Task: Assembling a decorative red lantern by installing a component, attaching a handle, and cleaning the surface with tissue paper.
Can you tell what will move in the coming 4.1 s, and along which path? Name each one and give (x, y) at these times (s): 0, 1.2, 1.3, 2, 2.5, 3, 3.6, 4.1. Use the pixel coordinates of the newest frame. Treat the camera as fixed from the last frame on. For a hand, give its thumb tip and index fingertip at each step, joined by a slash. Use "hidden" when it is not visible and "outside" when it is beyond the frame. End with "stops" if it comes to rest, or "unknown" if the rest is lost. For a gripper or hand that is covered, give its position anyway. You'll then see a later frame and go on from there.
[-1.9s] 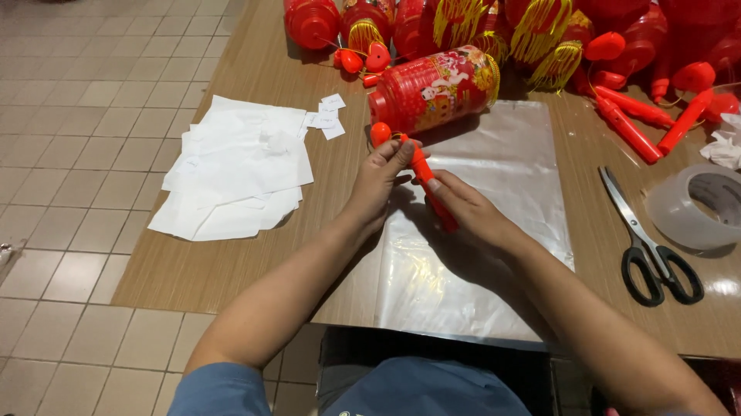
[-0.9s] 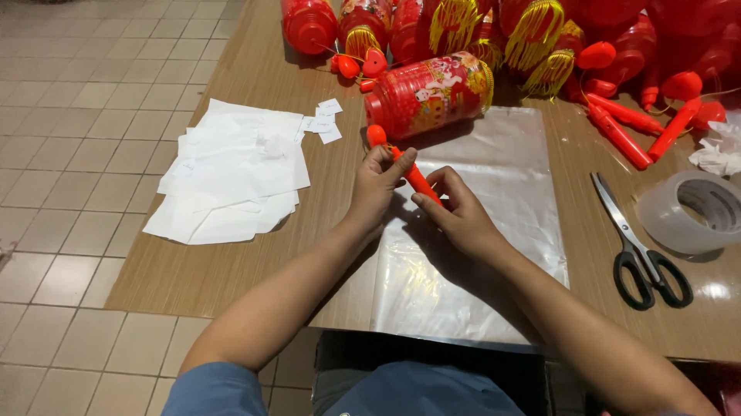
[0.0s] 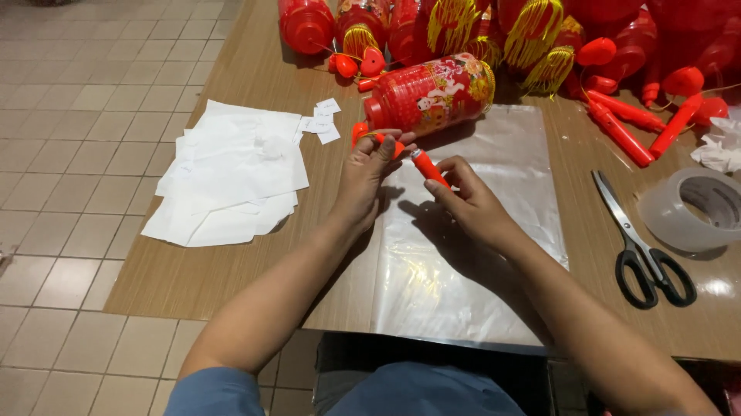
red tube handle: (433, 174) (443, 165) (447, 163) (478, 142) (449, 164) (510, 122) (467, 172) (478, 173)
red handle cap: (394, 146) (461, 205) stops
pair of blue batteries: (416, 154) (413, 180) (416, 182) (424, 176) (416, 179) (419, 178) (419, 185) (426, 206)
left hand: (394, 135)/(399, 130) (375, 140)/(445, 156) (373, 142)/(444, 158) (372, 143)/(444, 158) (371, 148)/(438, 159) (373, 142)/(436, 158) (385, 144)/(440, 166) (412, 160)/(431, 190)
right hand: (430, 184)/(431, 172) (456, 169)/(445, 152) (461, 166)/(449, 152) (480, 155)/(481, 132) (462, 163)/(446, 158) (512, 136)/(514, 112) (435, 188)/(438, 147) (421, 220)/(415, 198)

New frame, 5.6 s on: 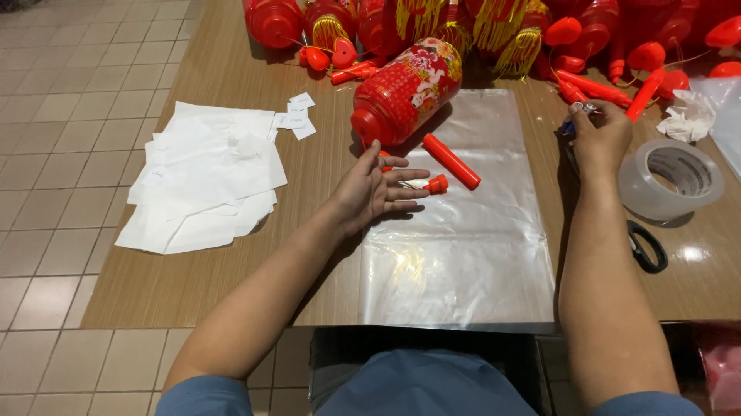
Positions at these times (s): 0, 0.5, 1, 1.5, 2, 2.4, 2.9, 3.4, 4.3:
red tube handle: (452, 161) (452, 161) (452, 161) (452, 161) (452, 161) (452, 161) (447, 158) (446, 168) (433, 171)
red handle cap: (437, 184) (437, 184) (437, 184) (437, 184) (437, 184) (437, 184) (441, 186) (391, 167) (390, 171)
pair of blue batteries: (585, 111) (582, 114) (581, 118) (581, 119) (580, 119) stops
left hand: (378, 139)/(409, 164) (377, 139)/(408, 165) (376, 138)/(406, 165) (374, 137)/(407, 164) (372, 135)/(406, 162) (395, 150)/(403, 162) (438, 206)/(442, 177) (397, 175)/(397, 161) (397, 174)/(400, 162)
right hand: (573, 104)/(581, 104) (574, 108)/(581, 106) (570, 114)/(578, 107) (571, 121)/(585, 109) (566, 126)/(590, 109) (558, 118)/(623, 84) (442, 168)/(453, 150) (449, 182)/(444, 162) (441, 186)/(430, 162)

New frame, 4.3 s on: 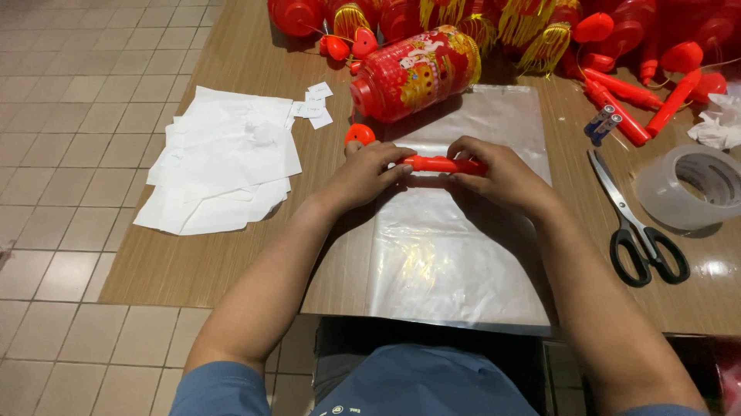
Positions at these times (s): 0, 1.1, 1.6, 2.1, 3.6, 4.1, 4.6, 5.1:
red floral lantern with gold tassel: (416, 75) (416, 75) (416, 75) (416, 75) (416, 75) (416, 75) (424, 125) (435, 148)
red tube handle: (449, 165) (448, 163) (452, 161) (450, 159) (448, 160) (447, 160) (485, 167) (551, 97)
red handle cap: (406, 163) (402, 156) (402, 151) (401, 152) (404, 148) (403, 151) (443, 163) (562, 43)
left hand: (413, 167)/(416, 155) (410, 164)/(410, 149) (409, 160)/(410, 143) (409, 159)/(409, 143) (409, 150)/(410, 141) (409, 149)/(410, 148) (375, 166)/(389, 103) (422, 211)/(403, 113)
right hand: (457, 181)/(447, 156) (456, 170)/(451, 167) (452, 169)/(447, 153) (452, 165)/(448, 151) (453, 160)/(448, 152) (454, 161)/(447, 168) (507, 160)/(479, 171) (574, 106)/(520, 110)

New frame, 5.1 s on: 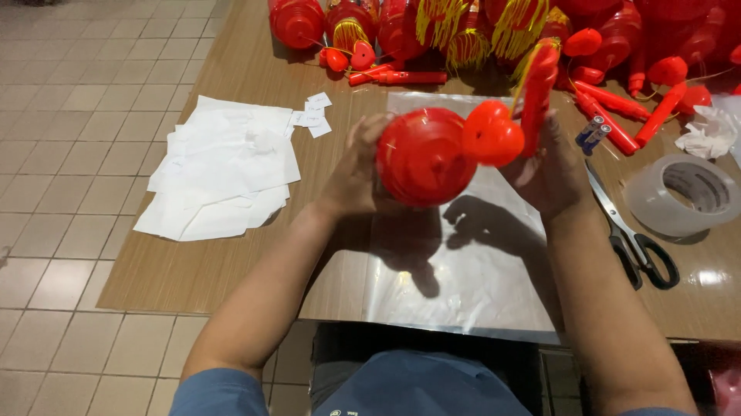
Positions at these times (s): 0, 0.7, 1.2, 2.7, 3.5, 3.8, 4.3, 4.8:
red floral lantern with gold tassel: (425, 156) (392, 159) (467, 89) stops
red tube handle: (536, 106) (463, 153) (479, 141) (409, 252) (439, 203) (449, 187) (418, 184) (423, 159)
red handle cap: (546, 55) (456, 106) (464, 107) hidden hidden hidden hidden hidden
white tissue sheet: (233, 155) (233, 155) (222, 165) (285, 123) (420, 168) (405, 187) (390, 189) (351, 133)
left hand: (416, 217)/(397, 122) (368, 113)/(371, 131) (276, 141)/(245, 115) (220, 86)/(235, 76) (449, 197)/(441, 174) (434, 185)/(409, 176) (399, 163)/(388, 194) (335, 102)/(335, 151)
right hand: (560, 115)/(509, 119) (453, 146)/(455, 155) (471, 142)/(488, 124) (412, 268)/(390, 258) (429, 202)/(426, 183) (427, 196)/(417, 159) (423, 193)/(419, 165) (441, 178)/(439, 157)

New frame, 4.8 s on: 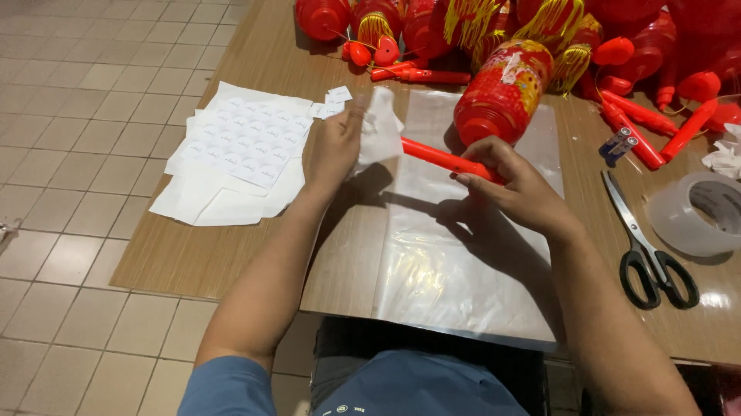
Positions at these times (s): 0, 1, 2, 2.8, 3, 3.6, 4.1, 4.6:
red tube handle: (446, 159) (448, 164) (442, 163) (444, 168) (444, 164) (453, 177) (425, 151) (469, 174)
red handle cap: hidden hidden hidden hidden hidden hidden (442, 142) (491, 121)
white tissue sheet: (380, 127) (416, 141) (407, 142) (404, 172) (407, 168) (453, 168) (421, 155) (406, 118)
left hand: (362, 95)/(357, 145) (410, 145)/(406, 120) (412, 142)/(407, 121) (423, 153)/(415, 140) (421, 151)/(412, 150) (457, 187)/(460, 161) (430, 165)/(420, 157) (394, 132)/(401, 115)
right hand: (463, 179)/(462, 158) (446, 182)/(449, 155) (444, 175)/(444, 159) (448, 169)/(436, 158) (450, 169)/(437, 155) (450, 192)/(460, 160) (452, 161)/(456, 170) (487, 133)/(469, 130)

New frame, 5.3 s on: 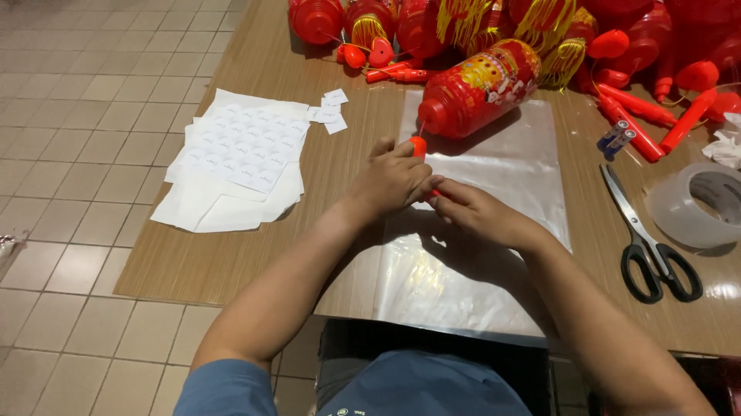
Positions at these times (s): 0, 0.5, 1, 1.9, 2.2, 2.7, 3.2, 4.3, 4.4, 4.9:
red tube handle: (433, 194) (459, 191) (446, 161) (448, 193) (445, 190) (439, 186) (429, 201) (431, 147) (430, 144) (467, 163)
red handle cap: (450, 150) (428, 170) (425, 161) (418, 143) (418, 140) (410, 136) (410, 127) (410, 113) (415, 106) (479, 144)
white tissue sheet: (388, 143) (379, 159) (442, 191) (428, 186) (423, 185) (420, 178) (437, 177) (437, 180) (442, 193) (440, 214)
left hand: (440, 180)/(416, 183) (334, 102)/(371, 125) (420, 146)/(442, 139) (409, 138)/(423, 134) (409, 136)/(426, 134) (401, 134)/(416, 130) (408, 133)/(426, 130) (415, 135)/(426, 134) (425, 146)/(437, 142) (457, 186)/(458, 180)
right hand: (435, 194)/(422, 203) (442, 195)/(446, 176) (425, 196)/(435, 169) (424, 174)/(416, 180) (431, 177)/(416, 184) (427, 182)/(421, 181) (422, 205)/(409, 199) (439, 180)/(439, 169) (437, 170)/(421, 168) (460, 145)/(460, 148)

